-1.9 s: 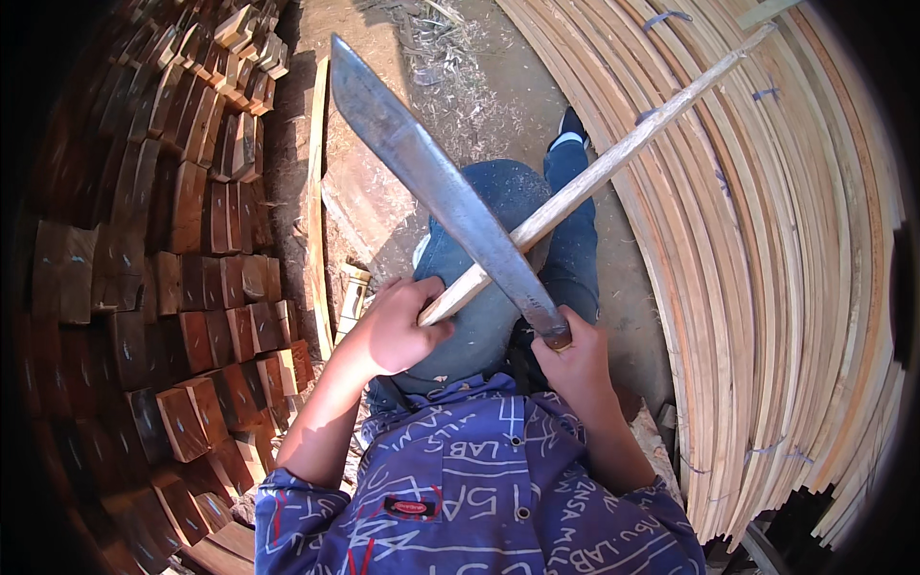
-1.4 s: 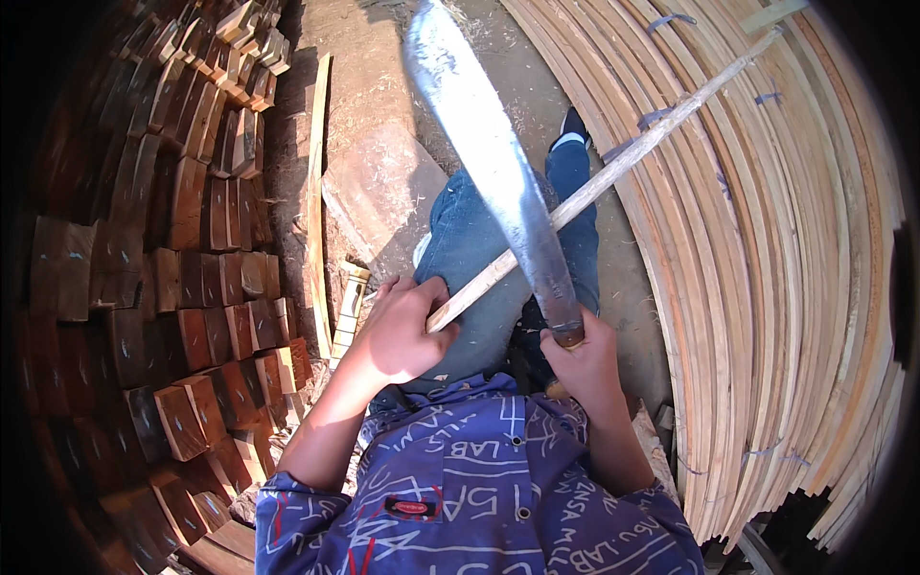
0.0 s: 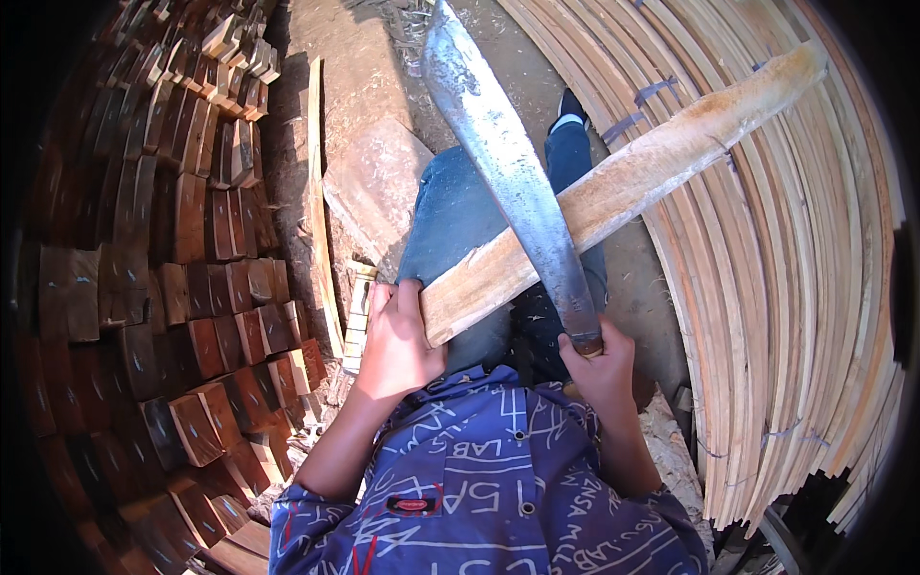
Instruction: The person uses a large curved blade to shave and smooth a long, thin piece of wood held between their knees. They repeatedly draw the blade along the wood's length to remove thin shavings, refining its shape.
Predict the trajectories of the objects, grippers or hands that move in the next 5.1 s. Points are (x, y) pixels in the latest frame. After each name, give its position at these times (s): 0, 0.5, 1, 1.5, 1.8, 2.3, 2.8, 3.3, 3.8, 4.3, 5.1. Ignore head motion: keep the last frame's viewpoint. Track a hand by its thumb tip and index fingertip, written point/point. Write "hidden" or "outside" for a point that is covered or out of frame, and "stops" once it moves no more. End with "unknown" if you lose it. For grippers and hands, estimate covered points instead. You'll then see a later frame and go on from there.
large steel machete: (517, 181) (427, 205) (455, 249) (496, 126) (439, 229) (489, 219) (670, 98) (417, 221) (507, 210) (659, 118) (625, 77)
long pale wooden slat: (627, 184) (612, 127) (596, 123) (594, 130) (576, 134) (576, 126) (575, 126) (586, 114) (597, 123) (602, 107) (594, 118)
left hand: (428, 335)/(420, 292) (426, 333)/(417, 294) (425, 315)/(408, 268) (432, 318)/(411, 276) (421, 320)/(400, 276) (427, 316)/(404, 275) (431, 314)/(409, 276) (432, 314)/(401, 269) (460, 307)/(419, 268) (461, 298)/(419, 268) (461, 304)/(416, 279)
right hand: (566, 336)/(575, 323) (600, 295)/(614, 272) (593, 259)/(605, 245) (610, 236)/(627, 233) (579, 244)/(588, 234) (632, 242)/(639, 231) (703, 236)/(708, 248) (569, 244)/(577, 230) (641, 244)/(650, 237) (648, 254)/(655, 276) (607, 209)/(614, 228)

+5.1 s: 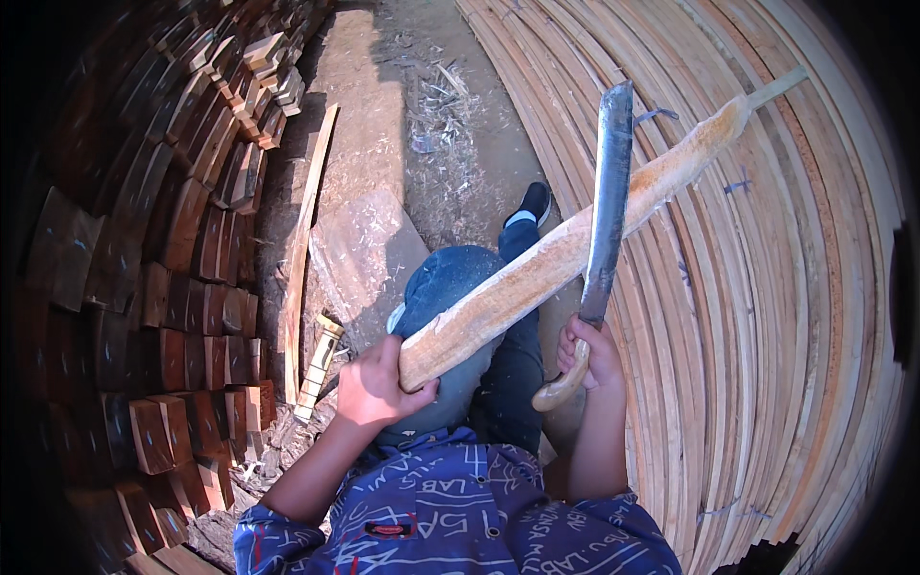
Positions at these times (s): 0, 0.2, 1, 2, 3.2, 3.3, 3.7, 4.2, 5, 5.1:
large steel machete: (608, 210) (620, 231) (615, 233) (500, 262) (548, 252) (605, 250) (535, 258) (529, 256) (579, 247) (513, 276)
long pale wooden slat: (575, 241) (578, 244) (575, 239) (579, 248) (581, 236) (574, 245) (579, 237) (577, 239) (549, 274) (575, 251)
right hand: (571, 320)/(573, 336) (550, 341)/(560, 353) (565, 356)/(577, 372) (533, 378)/(542, 384) (543, 385)/(555, 396) (544, 379)/(554, 393) (530, 388)/(542, 399) (525, 394)/(536, 402) (534, 391)/(541, 394) (518, 402)/(528, 404)

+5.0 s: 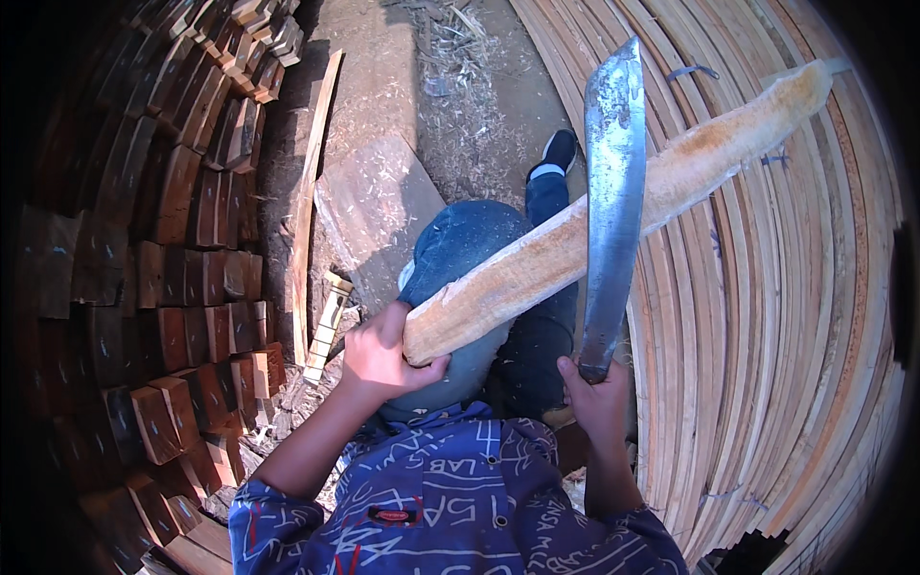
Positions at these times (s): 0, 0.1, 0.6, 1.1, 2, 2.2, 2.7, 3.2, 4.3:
large steel machete: (614, 210) (538, 236) (605, 206) (612, 171) (514, 245) (599, 204) (514, 205) (522, 238) (639, 166)
long pale wooden slat: (581, 239) (611, 216) (636, 202) (640, 202) (621, 214) (637, 205) (626, 207) (621, 211) (625, 203)
right hand: (555, 368)/(562, 370) (537, 379)/(547, 380) (563, 359)/(569, 365) (613, 325)/(625, 320) (634, 313)/(643, 310) (673, 305)/(681, 303) (622, 305)/(634, 301) (641, 300)/(652, 296) (650, 295)/(655, 310)

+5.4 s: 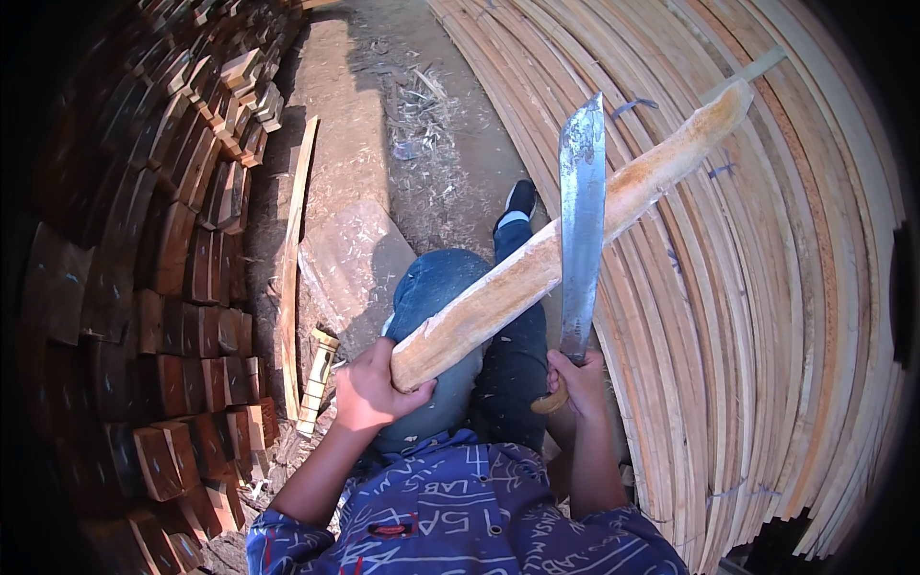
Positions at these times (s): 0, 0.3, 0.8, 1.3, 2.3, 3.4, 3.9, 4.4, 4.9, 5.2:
large steel machete: (582, 230) (611, 228) (613, 228) (604, 236) (592, 254) (582, 241) (483, 279) (595, 250) (588, 247) (585, 246)
long pale wooden slat: (553, 253) (573, 238) (572, 239) (570, 245) (560, 255) (556, 264) (576, 247) (558, 263) (546, 261) (543, 259)
left hand: (429, 382)/(392, 359) (430, 382)/(392, 359) (430, 383)/(392, 359) (431, 383)/(392, 359) (428, 387)/(390, 361) (430, 385)/(392, 360) (428, 385)/(391, 359) (426, 385)/(392, 355) (377, 350)/(383, 346) (381, 367)/(371, 337)
right hand: (546, 353)/(553, 363) (557, 354)/(567, 366) (558, 358)/(566, 375) (565, 366)/(573, 379) (557, 379)/(564, 393) (550, 372)/(560, 389) (519, 400)/(529, 398) (545, 373)/(555, 382) (544, 367)/(552, 376) (542, 365)/(551, 374)

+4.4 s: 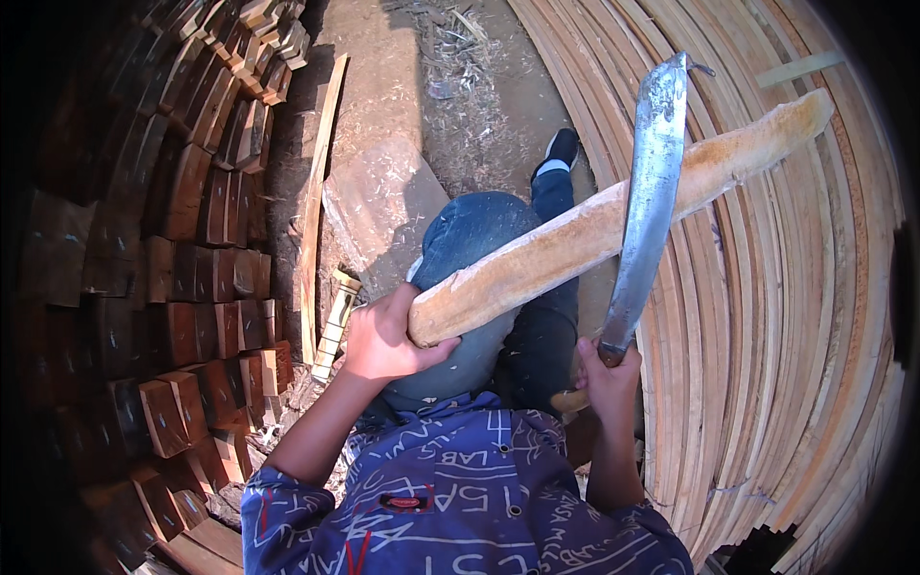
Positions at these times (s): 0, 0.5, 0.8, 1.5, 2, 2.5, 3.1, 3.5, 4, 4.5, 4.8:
large steel machete: (648, 213) (642, 209) (640, 207) (635, 216) (596, 209) (465, 230) (468, 263) (511, 278) (523, 192) (577, 176) (597, 155)
long pale wooden slat: (609, 221) (597, 216) (593, 214) (593, 216) (573, 228) (600, 202) (599, 204) (601, 216) (608, 209) (596, 223) (608, 224)
left hand: (452, 340)/(417, 304) (401, 299)/(408, 294) (404, 317)/(395, 283) (429, 343)/(399, 290) (436, 349)/(393, 321) (444, 345)/(399, 319) (452, 352)/(404, 332) (453, 352)/(406, 331) (453, 347)/(406, 308) (448, 350)/(402, 295) (403, 318)/(399, 278)
right hand: (580, 339)/(589, 350) (580, 332)/(587, 344) (579, 330)/(587, 341) (577, 332)/(584, 340) (576, 343)/(586, 346) (549, 341)/(562, 329) (602, 317)/(606, 303) (645, 324)/(653, 312) (637, 290)/(643, 275) (690, 261)/(697, 255) (677, 276)/(686, 269)

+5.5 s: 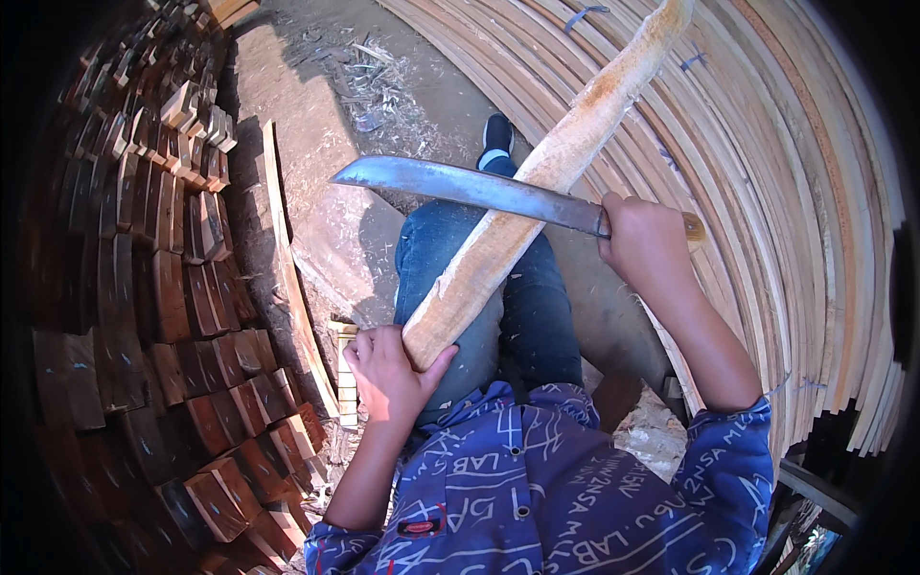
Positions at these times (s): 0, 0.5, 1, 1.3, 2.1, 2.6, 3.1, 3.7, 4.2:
large steel machete: (483, 190) (493, 155) (502, 144) (498, 168) (523, 142) (587, 80) (405, 222) (518, 160) (565, 117)
long pale wooden slat: (546, 172) (539, 194) (540, 191) (535, 197) (547, 184) (538, 169) (527, 166) (548, 167) (544, 168)
right hand: (608, 225)/(616, 223) (611, 206)/(618, 202) (618, 206)/(625, 203) (623, 198)/(630, 195) (637, 206)/(644, 205) (672, 175)/(677, 172) (537, 251)/(547, 241) (524, 301)/(536, 308) (579, 237)/(593, 261)

